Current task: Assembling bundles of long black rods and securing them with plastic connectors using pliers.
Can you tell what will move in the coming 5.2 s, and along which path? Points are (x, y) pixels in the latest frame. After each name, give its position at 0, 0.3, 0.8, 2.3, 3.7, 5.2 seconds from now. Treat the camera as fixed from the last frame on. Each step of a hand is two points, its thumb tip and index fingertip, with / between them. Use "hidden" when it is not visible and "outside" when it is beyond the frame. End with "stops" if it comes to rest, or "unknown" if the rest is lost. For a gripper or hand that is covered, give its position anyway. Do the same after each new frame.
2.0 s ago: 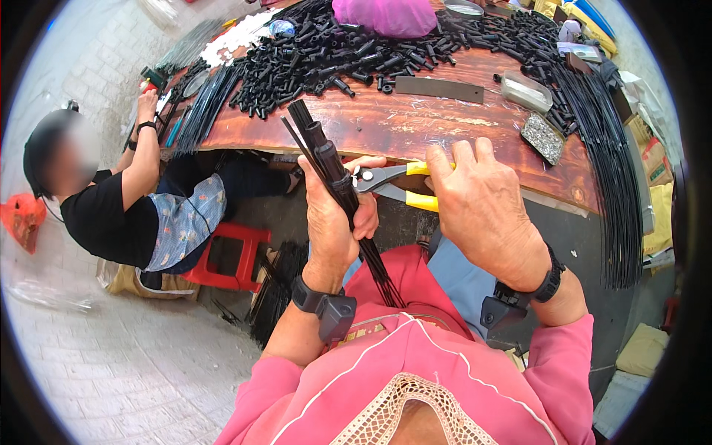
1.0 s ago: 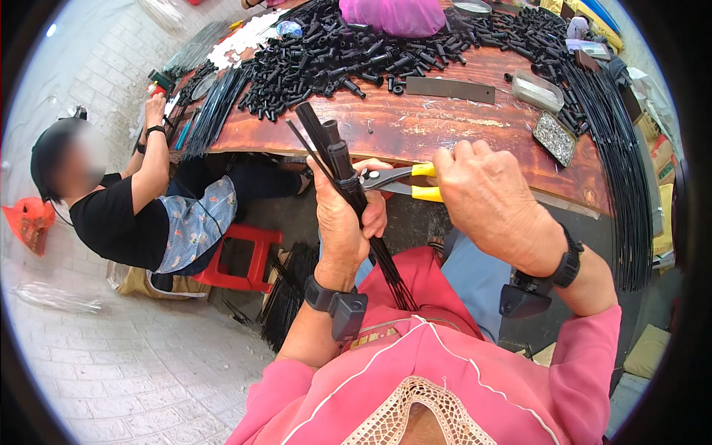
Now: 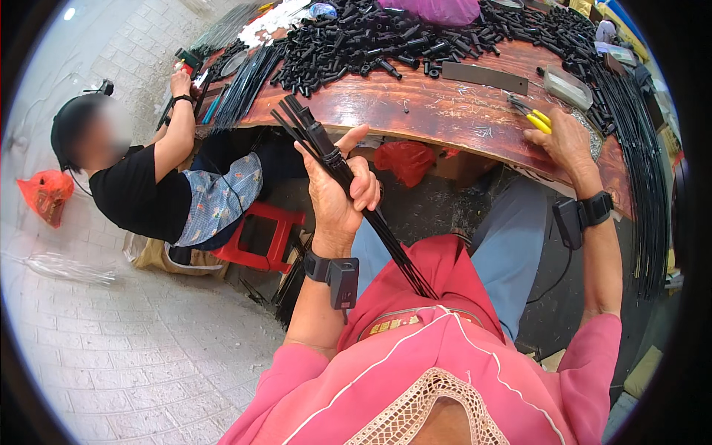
bundle of black rods with long plastic sleeve: (356, 195) (344, 200) (263, 195) hidden hidden hidden
bundle of thin black rods: hidden hidden hidden (423, 146) (437, 148) (406, 158)
left hand: (294, 147)/(366, 126) (262, 141)/(336, 120) (118, 174)/(142, 135) (431, 90)/(412, 62) (394, 61)/(433, 83) (351, 58)/(359, 58)
right hand: (530, 133)/(547, 122) (481, 211)/(478, 207) (434, 283)/(433, 277) (445, 119)/(442, 124) (445, 63)/(433, 55) (380, 82)/(403, 80)

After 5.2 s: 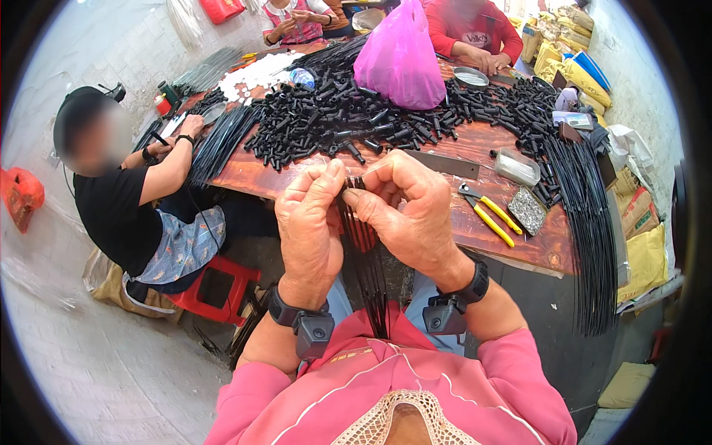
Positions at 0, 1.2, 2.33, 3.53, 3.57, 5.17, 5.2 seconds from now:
bundle of thin black rods: (367, 256) (368, 250) (386, 237) (400, 228) (398, 230) (379, 256) (380, 256)
left hand: (332, 167)/(339, 167) (351, 172)/(358, 157) (372, 167)/(378, 154) (355, 158)/(354, 144) (360, 160)/(359, 144) (337, 138)/(362, 139) (338, 139)/(362, 139)
right hand: (353, 191)/(372, 191) (359, 184)/(366, 190) (384, 163)/(375, 162) (400, 164)/(390, 168) (398, 167)/(388, 170) (362, 198)/(367, 207) (362, 196)/(367, 206)

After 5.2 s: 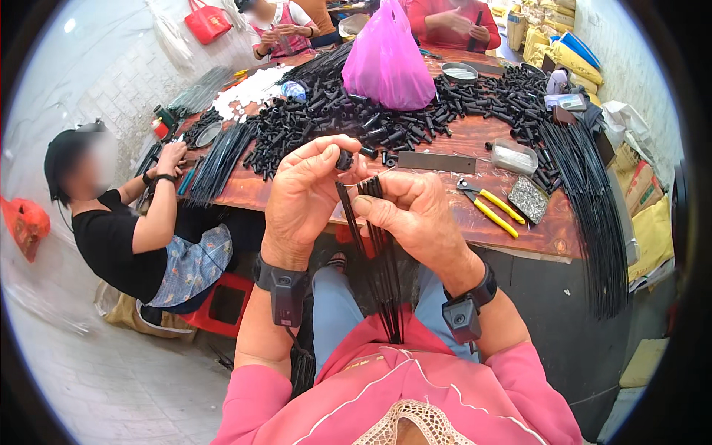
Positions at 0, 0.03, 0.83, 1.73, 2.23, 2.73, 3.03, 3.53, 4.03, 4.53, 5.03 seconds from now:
bundle of thin black rods: (379, 258) (379, 258) (373, 254) (363, 258) (364, 261) (364, 262) (362, 268) (362, 290) (377, 257) (382, 253) (383, 253)
round black plastic connector: (344, 160) (344, 161) (344, 162) (341, 176) (337, 179) (332, 181) (328, 192) (328, 230) (359, 162) (370, 157) (374, 164)
left hand: (327, 147)/(352, 145) (328, 147)/(352, 145) (330, 150)/(341, 144) (323, 158)/(345, 157) (328, 184)/(343, 160) (330, 186)/(343, 163) (316, 201)/(343, 173) (314, 254)/(354, 218) (331, 175)/(339, 162) (360, 170)/(366, 173) (369, 170)/(375, 158)
right hand: (357, 203)/(363, 211) (357, 201)/(363, 210) (350, 189)/(358, 205) (340, 198)/(346, 200) (337, 202)/(347, 208) (346, 196)/(366, 217) (341, 210)/(361, 225) (346, 251)/(363, 258) (358, 191)/(377, 202) (372, 184)/(374, 194) (378, 188)/(371, 207)

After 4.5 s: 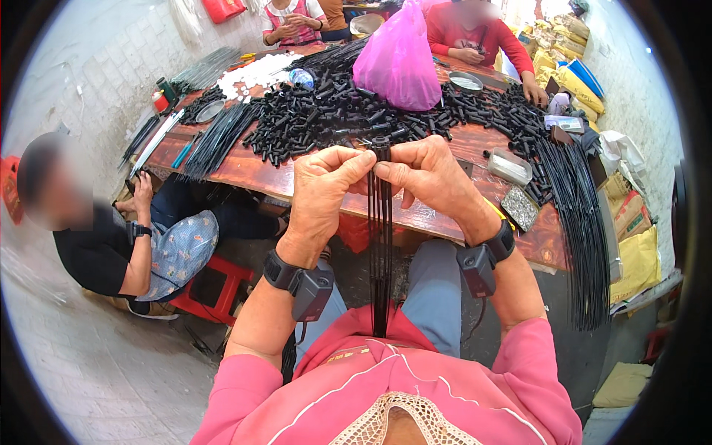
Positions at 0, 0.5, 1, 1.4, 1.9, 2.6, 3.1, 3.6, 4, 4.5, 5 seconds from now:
yellow-handled pliers: (494, 209) (494, 209) (494, 209) (494, 209) (494, 209) (494, 209) (494, 209) (475, 201) (475, 204) (447, 217) (380, 244)
bundle of thin black rods: (380, 239) (383, 239) (363, 213) (369, 233) (368, 251) (369, 246) (383, 245) (359, 266) (336, 261) (348, 259) (342, 263)
round black plastic connector: (379, 146) (383, 152) (349, 112) (360, 180) (357, 205) (359, 192) (369, 198) (342, 227) (311, 219) (328, 217) (324, 217)
left hand: (369, 157)/(373, 161) (378, 157)/(383, 148) (359, 133)/(357, 111) (378, 209)/(379, 177) (339, 206)/(370, 226) (342, 189)/(368, 217) (351, 194)/(379, 213) (326, 229)/(352, 244) (295, 216)/(325, 236) (321, 215)/(341, 232) (306, 204)/(349, 200)
right hand: (379, 171)/(378, 182) (385, 174)/(375, 194) (351, 246)/(341, 221) (354, 262)/(357, 260) (385, 241)/(381, 197) (386, 198)/(381, 205) (399, 210)/(402, 201) (469, 216)/(482, 203) (471, 213)/(484, 201) (458, 241)/(466, 213) (396, 259)/(384, 223)

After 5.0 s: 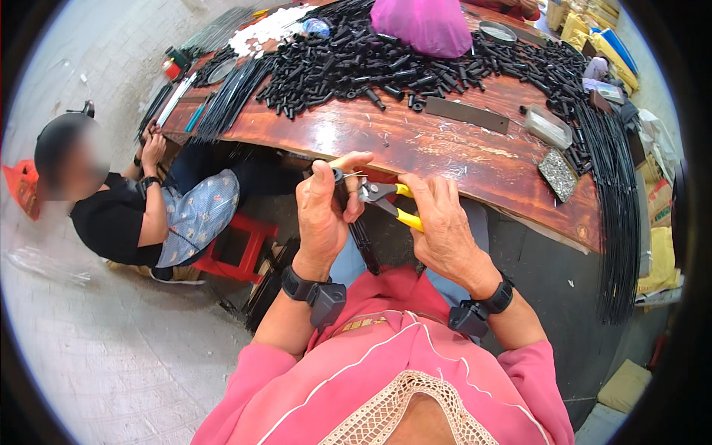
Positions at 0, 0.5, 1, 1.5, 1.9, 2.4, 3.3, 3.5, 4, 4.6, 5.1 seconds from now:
yellow-handled pliers: (403, 205) (386, 192) (405, 194) (415, 223) (410, 225) (436, 265) (392, 206) (397, 202) (407, 206) (437, 244) (422, 217)
bundle of thin black rods: (357, 228) (352, 235) (357, 244) (365, 236) (362, 243) (344, 229) (349, 238) (348, 239) (357, 241) (387, 239) (370, 234)
round black plastic connector: (336, 176) (332, 186) (341, 204) (349, 218) (341, 209) (304, 194) (330, 201) (332, 203) (339, 215) (376, 226) (361, 200)
left hand: (313, 162)/(366, 156) (308, 169)/(361, 162) (341, 209)/(370, 174) (378, 245)/(386, 196) (372, 228)/(378, 199) (265, 202)/(356, 172) (287, 171)/(370, 182) (292, 173)/(374, 187) (382, 236)/(376, 195) (400, 240)/(408, 215) (325, 175)/(395, 196)
right hand: (421, 222)/(407, 182) (408, 194)/(397, 155) (417, 201)/(413, 174) (431, 242)/(418, 235) (434, 260)/(416, 221) (430, 286)/(408, 268) (424, 215)/(402, 168) (425, 204)/(402, 169) (440, 222)/(421, 180) (468, 269)/(464, 245) (436, 240)/(442, 222)

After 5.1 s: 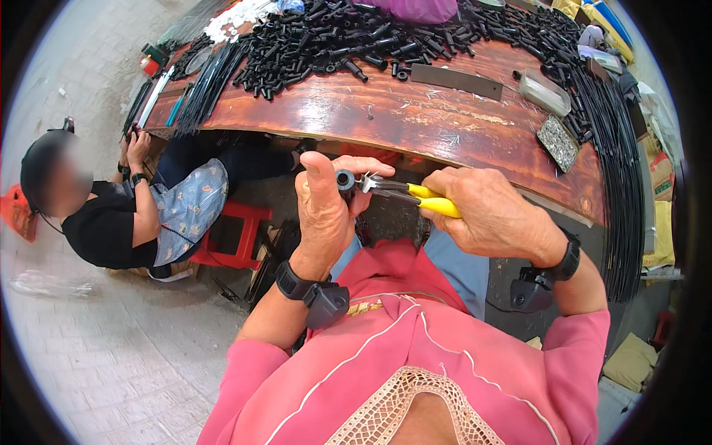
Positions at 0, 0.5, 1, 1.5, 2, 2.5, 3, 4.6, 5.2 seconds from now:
yellow-handled pliers: (414, 194) (402, 184) (402, 177) (563, 140) (549, 131) (536, 115) (572, 121) (351, 116) (351, 117)
bundle of thin black rods: (356, 217) (351, 219) (349, 216) (371, 204) (404, 196) (372, 181) (370, 159) (325, 214) (330, 222)
round black plastic connector: (344, 180) (335, 174) (334, 172) (324, 165) (375, 150) (348, 137) (349, 138) (305, 169) (312, 176)
left hand: (300, 157)/(383, 173) (288, 151)/(372, 159) (291, 149)/(370, 155) (278, 149)/(360, 174) (353, 145)/(393, 166) (331, 134)/(373, 152) (335, 144)/(371, 146) (277, 168)/(326, 133) (283, 180)/(332, 132)
right hand: (432, 218)/(437, 197) (426, 197)/(414, 151) (415, 178)/(431, 170) (555, 158)/(560, 151) (559, 144)/(559, 142) (554, 132)/(549, 124) (574, 134)/(573, 127) (322, 163)/(322, 150) (327, 165)/(319, 153)

